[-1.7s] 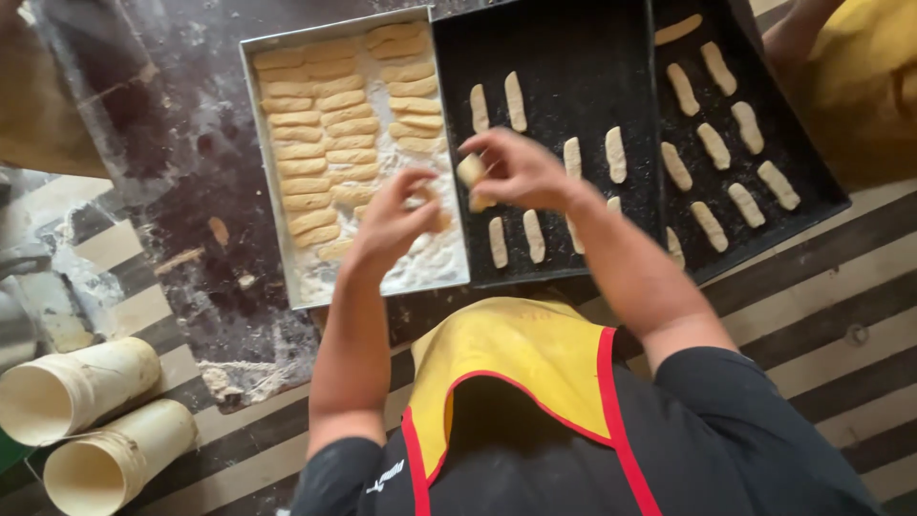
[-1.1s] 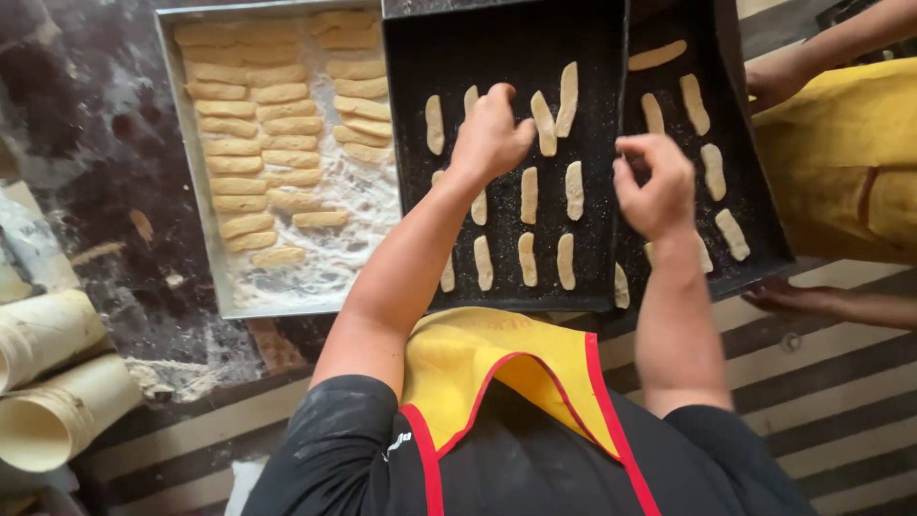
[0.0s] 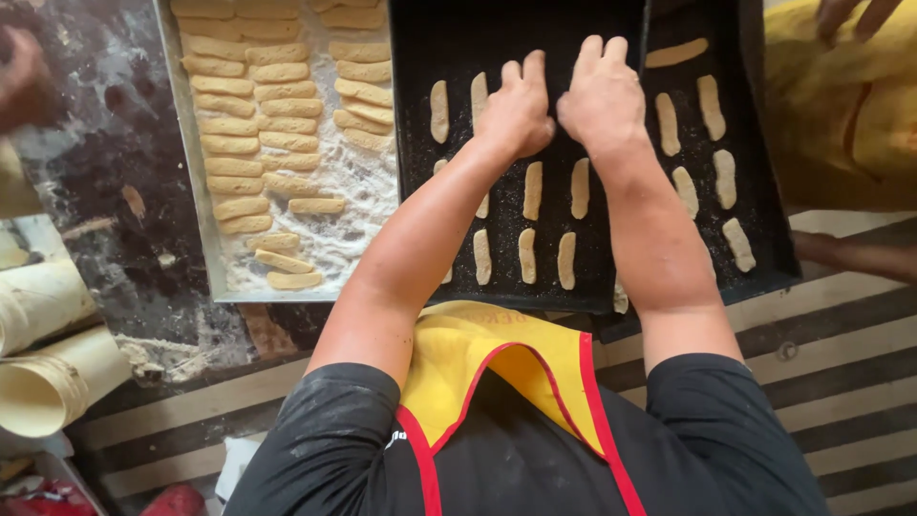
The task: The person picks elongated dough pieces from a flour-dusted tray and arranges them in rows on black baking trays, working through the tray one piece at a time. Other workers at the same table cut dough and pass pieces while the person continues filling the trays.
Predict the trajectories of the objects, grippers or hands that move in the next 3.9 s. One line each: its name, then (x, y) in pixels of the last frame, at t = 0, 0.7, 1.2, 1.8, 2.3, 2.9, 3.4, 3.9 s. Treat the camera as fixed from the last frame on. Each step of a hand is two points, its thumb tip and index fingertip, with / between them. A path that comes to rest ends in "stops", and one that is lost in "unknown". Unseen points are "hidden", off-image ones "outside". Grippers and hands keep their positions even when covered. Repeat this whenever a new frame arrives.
elongated dough piece: (530, 103) (529, 83) (529, 65) stops
elongated dough piece: (587, 93) (578, 103) (580, 98) (586, 54) stops
elongated dough piece: (294, 281) (294, 281) (294, 281) (294, 281) (294, 281) (294, 281) (298, 280) (297, 303)
elongated dough piece: (284, 262) (284, 262) (284, 262) (284, 262) (284, 262) (297, 240) (319, 222) (293, 231)
left hand: (540, 120)/(534, 49) (572, 92)/(565, 53) (583, 116)/(577, 41) (470, 251)/(478, 228) (310, 361)/(295, 326) (297, 257)/(298, 256) (277, 305)/(261, 283) (270, 338)/(263, 323)
right hand: (572, 95)/(595, 51) (565, 168)/(603, 108) (500, 259)/(498, 245) (454, 326)/(433, 308) (420, 278)/(434, 272) (289, 230)/(284, 224) (304, 246)/(285, 236) (275, 261)/(256, 257)

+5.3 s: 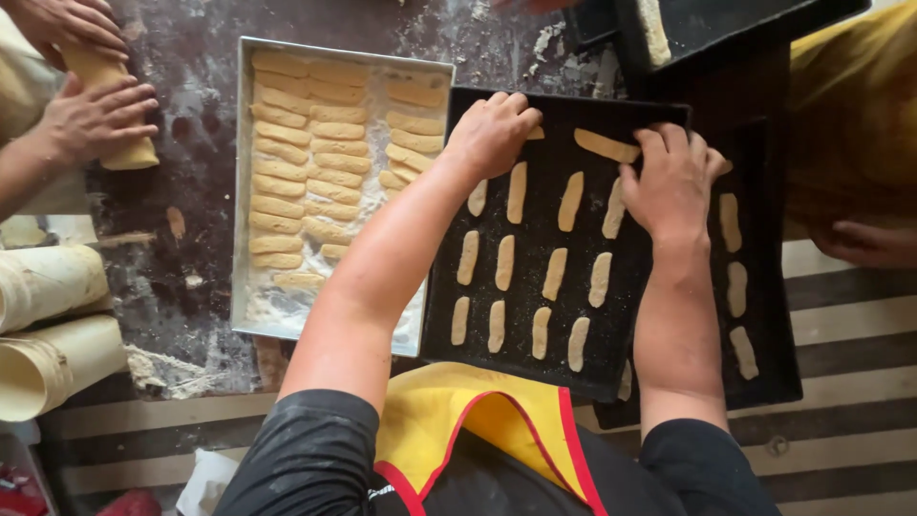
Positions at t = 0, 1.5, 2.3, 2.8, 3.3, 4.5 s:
black baking tray: (552, 236) (552, 236) (552, 236) (489, 174) (533, 227) (627, 296)
elongated dough piece: (524, 132) (491, 4) stops
elongated dough piece: (606, 146) outside stops
left hand: (522, 138)/(539, 118) (514, 396)/(536, 371) (307, 399)/(323, 365) (337, 382)/(344, 357) (445, 314)/(455, 315) (431, 368)/(440, 346)
right hand: (627, 165)/(639, 136) (873, 395)/(867, 397) (499, 308)/(492, 299) (598, 280)/(600, 286) (615, 315)/(625, 281) (623, 301)/(634, 282)

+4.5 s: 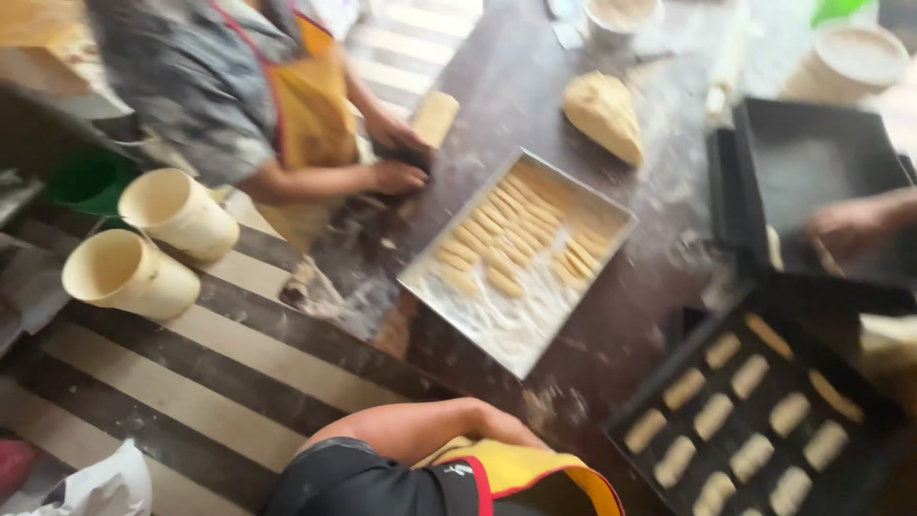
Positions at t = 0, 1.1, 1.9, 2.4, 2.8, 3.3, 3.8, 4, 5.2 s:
left hand: (536, 406)/(544, 398) (446, 267)/(440, 248) (410, 223)/(427, 208) (480, 333)/(481, 317) (491, 402)/(500, 401) (480, 346)/(488, 335) (484, 353)/(486, 347) (481, 353)/(474, 346) (606, 417)/(603, 403)
right hand: (694, 457)/(706, 446) (539, 386)/(559, 359) (513, 381)/(512, 391) (560, 403)/(546, 414) (549, 419)/(544, 411) (562, 387)/(590, 360) (574, 384)/(591, 367) (591, 383)/(592, 373) (598, 497)/(594, 484)

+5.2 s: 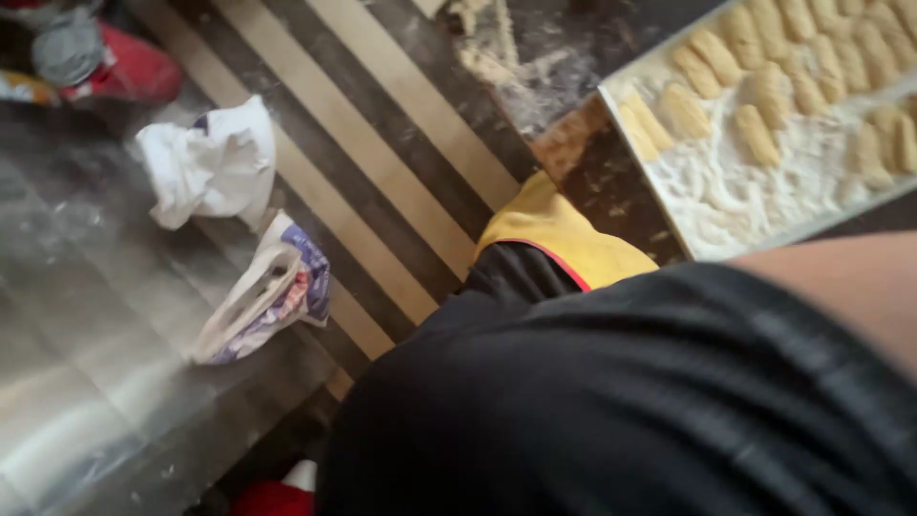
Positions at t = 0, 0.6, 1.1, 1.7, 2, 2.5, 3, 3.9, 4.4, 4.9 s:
left hand: (728, 400)/(737, 385) (771, 511)/(794, 500) (569, 255)/(566, 252) (559, 240)/(554, 231) (562, 240)/(558, 231) (570, 238)/(566, 229) (569, 239)/(565, 230) (568, 239)/(564, 229) (565, 229)/(561, 220) (571, 230)/(566, 225)
right hand: (645, 418)/(648, 408) (659, 398)/(668, 393) (674, 333)/(685, 329) (669, 341)/(683, 339) (678, 347)/(692, 347) (690, 340)/(701, 341) (696, 357)/(706, 348) (689, 347)/(698, 347) (673, 341)/(685, 346) (748, 360)/(755, 362)

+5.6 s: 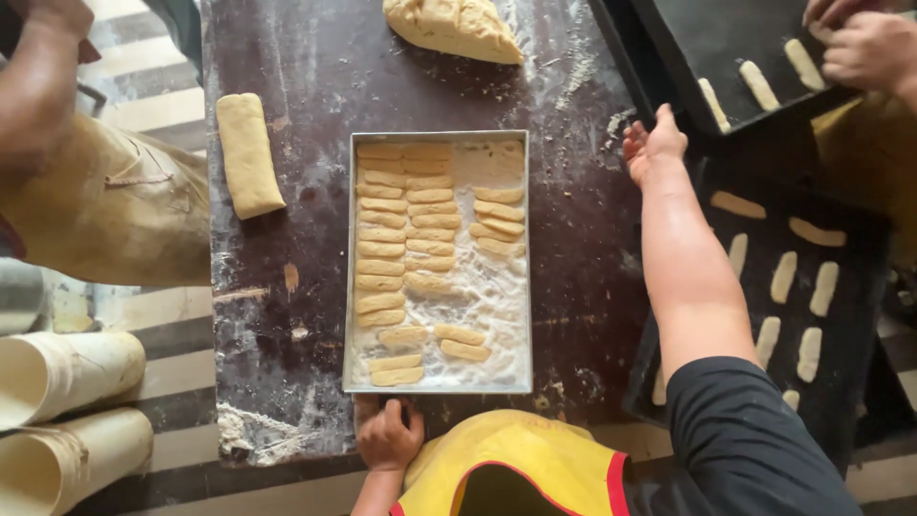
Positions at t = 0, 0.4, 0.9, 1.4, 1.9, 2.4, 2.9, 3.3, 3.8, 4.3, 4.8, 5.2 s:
black baking tray: (652, 72) (665, 85) (662, 99) (676, 91) (688, 204) (657, 378) (670, 409) stops
elongated dough piece: (464, 351) (464, 351) (464, 351) (464, 351) (464, 351) (464, 351) (464, 351) (471, 402) (425, 424) (513, 433) (617, 447) (617, 447)
elongated dough piece: (460, 334) (460, 334) (460, 334) (460, 334) (460, 334) (460, 334) (460, 334) (460, 334) (453, 359) (556, 360) (684, 437) (655, 441)
left hand: (409, 405)/(401, 410) (408, 409)/(401, 414) (411, 410)/(403, 412) (412, 412)/(405, 415) (420, 408)/(403, 400) (474, 423)/(472, 422) (459, 383)/(446, 382) (471, 391)/(449, 389) (431, 408)/(417, 390) (503, 419)/(501, 391) (569, 400)/(575, 388) (555, 398)/(559, 396)
right hand: (664, 103)/(642, 121) (670, 106)/(668, 110) (657, 126)/(677, 133) (651, 152)/(647, 152) (782, 285)/(780, 242) (760, 503)/(745, 444) (764, 482)/(799, 461) (538, 427)/(536, 389) (445, 362)/(442, 351) (558, 370)/(557, 351) (677, 444)/(684, 431) (647, 449)/(657, 441)

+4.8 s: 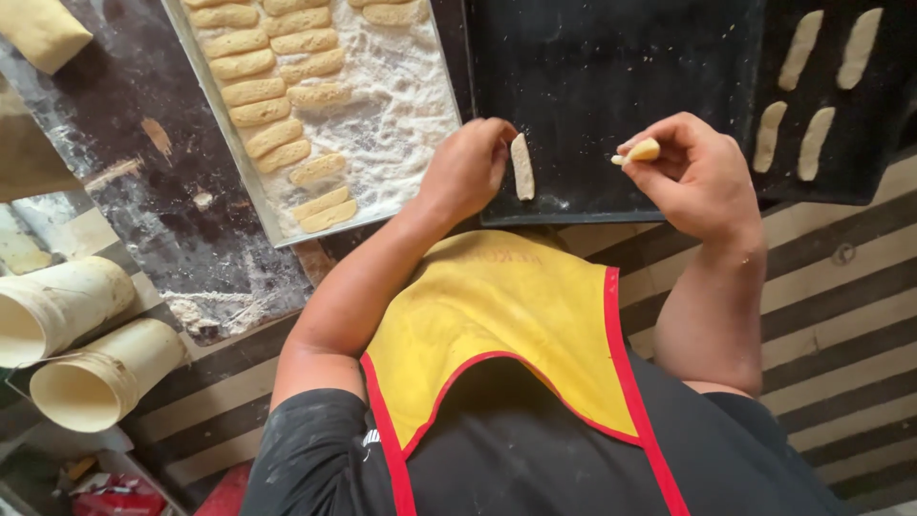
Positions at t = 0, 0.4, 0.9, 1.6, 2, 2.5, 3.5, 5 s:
elongated dough piece: (521, 166) (521, 166) (521, 166) (521, 166) (497, 184) (492, 178) (500, 160) (490, 173)
elongated dough piece: (638, 152) (601, 170) (603, 159) (588, 141) (551, 155) (537, 159) (542, 161) (494, 189)
elongated dough piece: (330, 216) (330, 216) (330, 216) (330, 216) (330, 216) (330, 216) (330, 216) (277, 228)
left hand: (505, 153)/(512, 137) (497, 159)/(501, 155) (488, 183)/(483, 176) (481, 177)/(475, 169) (488, 165)/(491, 151) (468, 160)/(472, 148) (505, 190)/(504, 138) (295, 226)/(273, 211)
right hand: (630, 163)/(639, 145) (596, 181)/(606, 167) (602, 166)/(612, 160) (588, 153)/(596, 137) (586, 156)/(588, 131) (533, 187)/(535, 121) (551, 202)/(544, 118) (332, 189)/(314, 176)

